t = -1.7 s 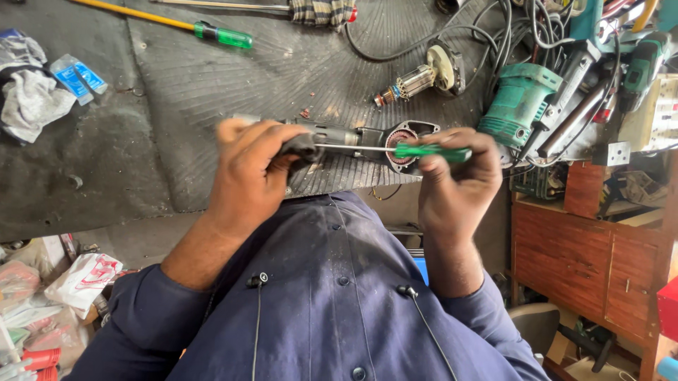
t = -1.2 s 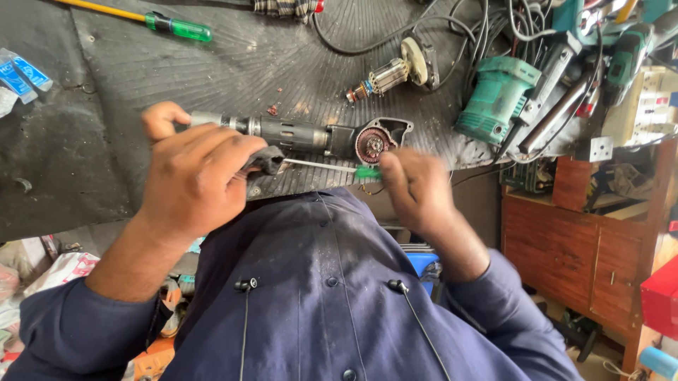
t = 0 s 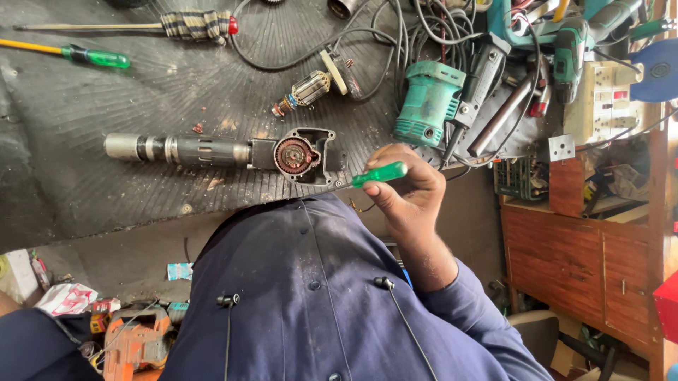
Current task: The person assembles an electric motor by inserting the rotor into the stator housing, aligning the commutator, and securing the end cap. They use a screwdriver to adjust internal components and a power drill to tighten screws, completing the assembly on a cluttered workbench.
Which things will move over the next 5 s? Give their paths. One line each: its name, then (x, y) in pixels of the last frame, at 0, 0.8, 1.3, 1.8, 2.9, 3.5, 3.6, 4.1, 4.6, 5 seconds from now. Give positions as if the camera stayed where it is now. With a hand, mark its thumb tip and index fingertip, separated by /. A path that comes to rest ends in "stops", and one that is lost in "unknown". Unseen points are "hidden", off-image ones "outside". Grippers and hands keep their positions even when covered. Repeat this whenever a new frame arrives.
small green-handled screwdriver: (358, 181) (342, 39) (328, 38) stops
dark grey rag: (4, 138) (36, 115) (292, 134) (245, 154) (225, 195) outside outside stops
right hand: (364, 188)/(373, 167) (411, 106)/(294, 58) (392, 123)/(297, 78) (417, 126)/(278, 91) (382, 237)/(363, 58) (492, 171)/(404, 75) (440, 174)/(404, 79) (319, 205)/(352, 119) (344, 174)/(346, 124) (375, 158)/(375, 132)

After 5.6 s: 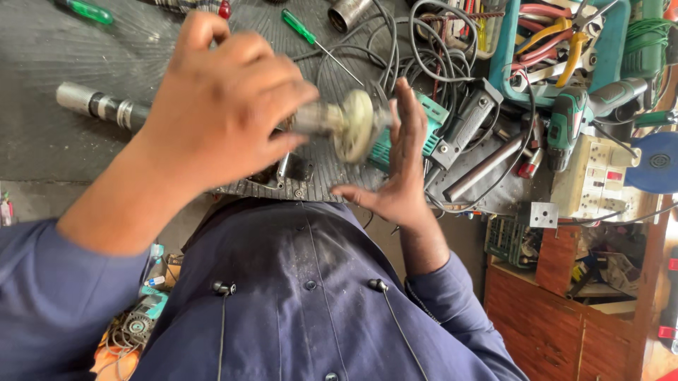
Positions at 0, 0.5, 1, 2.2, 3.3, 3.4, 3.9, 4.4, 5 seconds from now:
motor rotor with fan and end plate: (318, 120) (268, 168) (208, 156) (170, 161) (169, 175) (174, 178) (176, 178) (185, 188) (180, 186)
left hand: (298, 139)/(302, 96) (247, 188)/(256, 130) (144, 147)/(143, 104) (112, 134)/(118, 115) (96, 177)/(110, 143) (110, 167)/(121, 155) (103, 199)/(108, 122) (122, 188)/(134, 166) (120, 221)/(144, 149)
right hand: (336, 192)/(407, 96) (304, 228)/(332, 125) (251, 221)/(290, 140) (195, 231)/(251, 141) (210, 240)/(253, 149) (212, 241)/(253, 150) (227, 245)/(269, 154) (226, 247)/(266, 157) (224, 247)/(265, 158)

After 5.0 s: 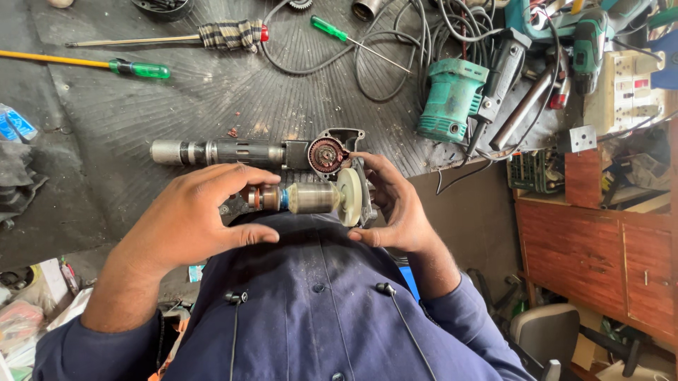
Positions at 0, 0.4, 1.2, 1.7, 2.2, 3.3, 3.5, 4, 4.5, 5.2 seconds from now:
motor rotor with fan and end plate: (311, 198) (310, 202) (317, 201) (314, 202) (316, 211) (346, 156) (346, 156) (363, 152) (354, 158) (352, 157)
left hand: (275, 239)/(272, 176) (268, 210)/(248, 204) (268, 219)/(264, 191) (275, 232)/(269, 174) (272, 202)/(263, 217) (369, 173)/(350, 135) (360, 180)/(349, 135) (331, 190)/(322, 124) (332, 194)/(327, 121) (333, 194)/(329, 125)
right hand: (353, 238)/(354, 155) (351, 240)/(352, 156) (354, 239)/(357, 156) (350, 241)/(362, 159) (353, 247)/(363, 166) (350, 196)/(364, 126) (351, 192)/(359, 127) (359, 187)/(360, 124) (359, 188)/(356, 124) (357, 200)/(362, 112)

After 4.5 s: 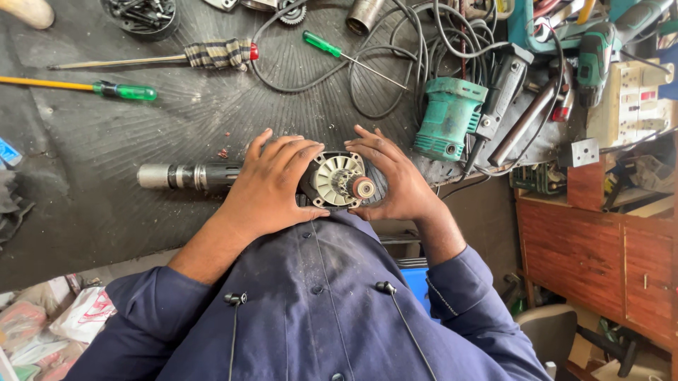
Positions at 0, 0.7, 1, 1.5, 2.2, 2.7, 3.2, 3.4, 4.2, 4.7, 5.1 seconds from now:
drill gearbox with metal barrel: (246, 178) (251, 184) (247, 185) (246, 186) (245, 183) (244, 183) (245, 183) (247, 182) (254, 179) (259, 178) (286, 179)
teal motor housing with black handle and cord: (448, 119) (448, 119) (448, 119) (448, 119) (448, 119) (448, 119) (448, 119) (448, 119) (448, 119) (444, 115) (443, 163)
left hand: (324, 218)/(319, 145) (326, 218)/(322, 149) (326, 218)/(320, 148) (327, 219)/(320, 146) (327, 217)/(320, 146) (329, 218)/(320, 146) (326, 215)/(320, 146) (329, 216)/(320, 146) (328, 215)/(320, 146) (327, 213)/(316, 147) (349, 233)/(307, 166)
right hand: (353, 211)/(349, 147) (349, 228)/(354, 139) (356, 202)/(348, 164) (356, 206)/(353, 159) (343, 202)/(353, 161) (328, 206)/(354, 148) (332, 233)/(351, 164) (343, 237)/(364, 172) (511, 111)/(540, 94) (489, 87)/(520, 68) (487, 182)/(493, 153)

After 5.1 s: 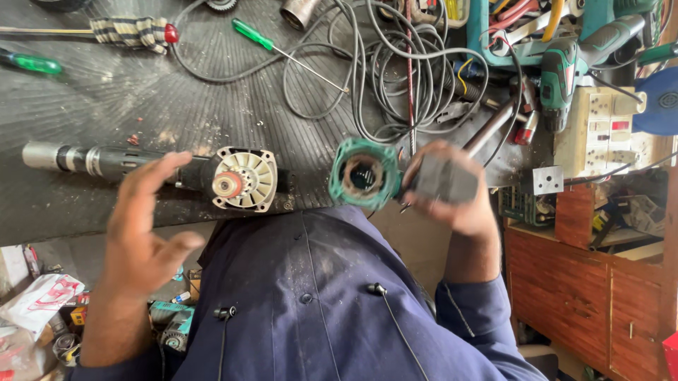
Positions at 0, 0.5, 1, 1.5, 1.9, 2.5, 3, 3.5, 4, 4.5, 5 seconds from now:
drill gearbox with metal barrel: (159, 169) (159, 169) (159, 169) (159, 169) (159, 169) (159, 169) (159, 169) (159, 169) (159, 169) (159, 169) (79, 170)
teal motor housing with black handle and cord: (366, 175) (371, 197) (381, 174) (404, 175) (216, 133) (188, 146) (206, 177) (205, 184) (198, 184) (226, 194) (226, 193)
left hand: (207, 240)/(171, 158) (168, 231)/(156, 174) (155, 209)/(155, 172) (219, 75)/(280, 120) (197, 222)/(238, 82) (243, 233)/(215, 128) (243, 245)/(214, 142) (236, 247)/(218, 152) (226, 250)/(210, 145) (234, 252)/(217, 150) (182, 236)/(183, 127)
right hand: (409, 200)/(417, 168) (426, 292)/(412, 232) (461, 194)/(452, 169) outside/(500, 332) (323, 263)/(373, 244) (303, 204)/(304, 161) (303, 198)/(316, 134) (292, 208)/(294, 173) (290, 196)/(291, 166) (311, 198)/(301, 170) (301, 242)/(344, 212)

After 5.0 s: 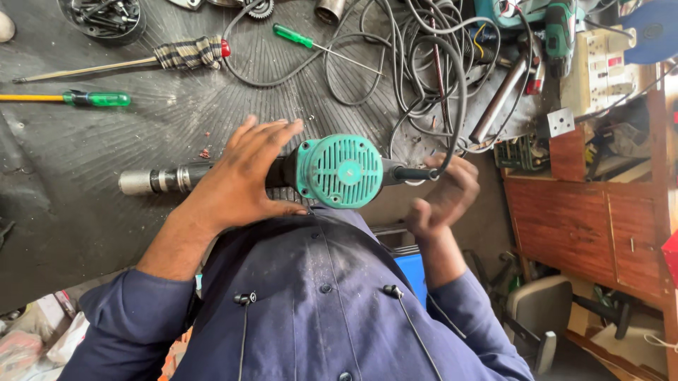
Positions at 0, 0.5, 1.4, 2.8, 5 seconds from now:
drill gearbox with metal barrel: (217, 176) (200, 184) (193, 187) (205, 182) (194, 168)
teal motor housing with black handle and cord: (339, 171) (322, 172) (295, 185) (321, 186) (309, 156)
left hand: (305, 216)/(299, 123) (312, 208)/(289, 124) (319, 207)/(292, 115) (315, 212)/(310, 144) unknown
right hand: (413, 197)/(445, 165) (291, 173)/(306, 138) (311, 188)/(327, 135) (317, 182)/(319, 156) (321, 233)/(340, 213)

